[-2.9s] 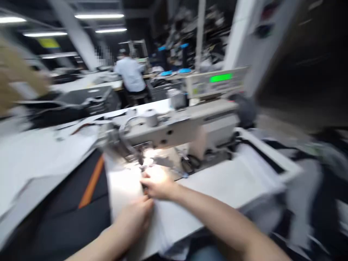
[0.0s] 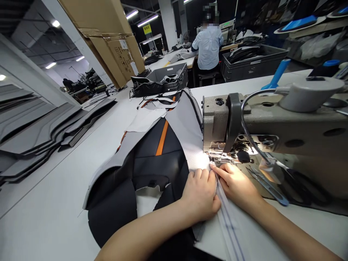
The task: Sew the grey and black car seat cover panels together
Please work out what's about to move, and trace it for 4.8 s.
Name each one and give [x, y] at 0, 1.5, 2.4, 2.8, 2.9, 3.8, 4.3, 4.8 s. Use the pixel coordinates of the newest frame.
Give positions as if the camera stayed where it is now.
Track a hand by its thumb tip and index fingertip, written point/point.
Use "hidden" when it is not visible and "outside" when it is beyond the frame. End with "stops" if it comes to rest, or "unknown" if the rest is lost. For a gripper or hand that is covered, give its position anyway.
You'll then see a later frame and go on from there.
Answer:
grey and black car seat cover: [155, 159] [158, 161] [160, 157] [159, 153] [160, 151] [159, 144] [157, 146] [145, 166]
white striped fabric strip: [229, 221] [232, 236] [228, 225] [227, 220] [227, 218] [235, 221] [243, 241] outside
black scissors: [303, 185] [303, 185] [303, 185] [303, 185] [303, 185] [303, 185] [297, 206] [290, 230]
left hand: [217, 198]/[213, 176] [208, 217]/[210, 181] [214, 216]/[210, 179] [211, 195]/[209, 177] [209, 187]/[208, 174] [206, 174]/[207, 168] [207, 173]/[205, 165] [194, 218]/[198, 205]
right hand: [220, 174]/[212, 166] [220, 179]/[214, 174] [223, 179]/[218, 171] [219, 183]/[211, 176] [219, 183]/[210, 174] [263, 181]/[256, 172] unknown

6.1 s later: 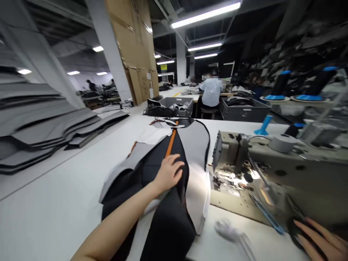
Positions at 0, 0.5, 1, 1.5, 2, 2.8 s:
grey and black car seat cover: [163, 174] [161, 174] [111, 145] [135, 171] [118, 192] [86, 235]
left hand: [179, 170]/[183, 163] [121, 179]/[119, 171] [86, 79]/[90, 80] [129, 223]/[132, 230] unknown

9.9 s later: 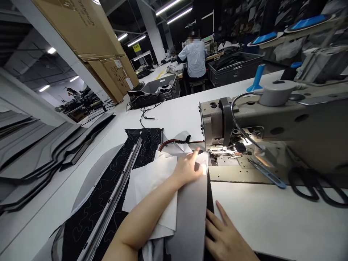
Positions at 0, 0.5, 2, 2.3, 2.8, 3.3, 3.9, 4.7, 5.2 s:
grey and black car seat cover: [144, 199] [147, 200] [152, 201] [152, 202] [150, 203] [151, 202] [159, 201] [161, 197] [153, 203]
left hand: [201, 169]/[197, 149] [214, 172]/[214, 163] [211, 168]/[214, 162] [212, 167]/[215, 163] [220, 180]/[214, 170] [215, 199]/[214, 171] [222, 188]/[217, 164] [222, 178]/[217, 160] [136, 260]/[143, 231]
right hand: [202, 236]/[199, 236] [208, 233]/[202, 232] [221, 245]/[213, 246] [220, 243]/[213, 243] [212, 260]/[200, 258] outside [228, 239]/[221, 241] [224, 225]/[214, 220] unknown

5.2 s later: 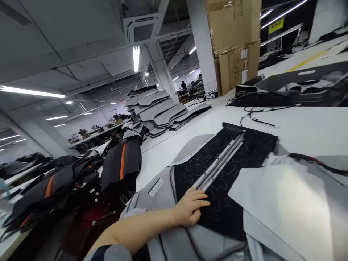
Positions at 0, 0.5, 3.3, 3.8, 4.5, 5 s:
grey and black car seat cover: [228, 196] [230, 190] [254, 189] [262, 190] [260, 188] [267, 187]
left hand: [200, 213]/[210, 203] [283, 236]/[294, 223] outside outside outside outside

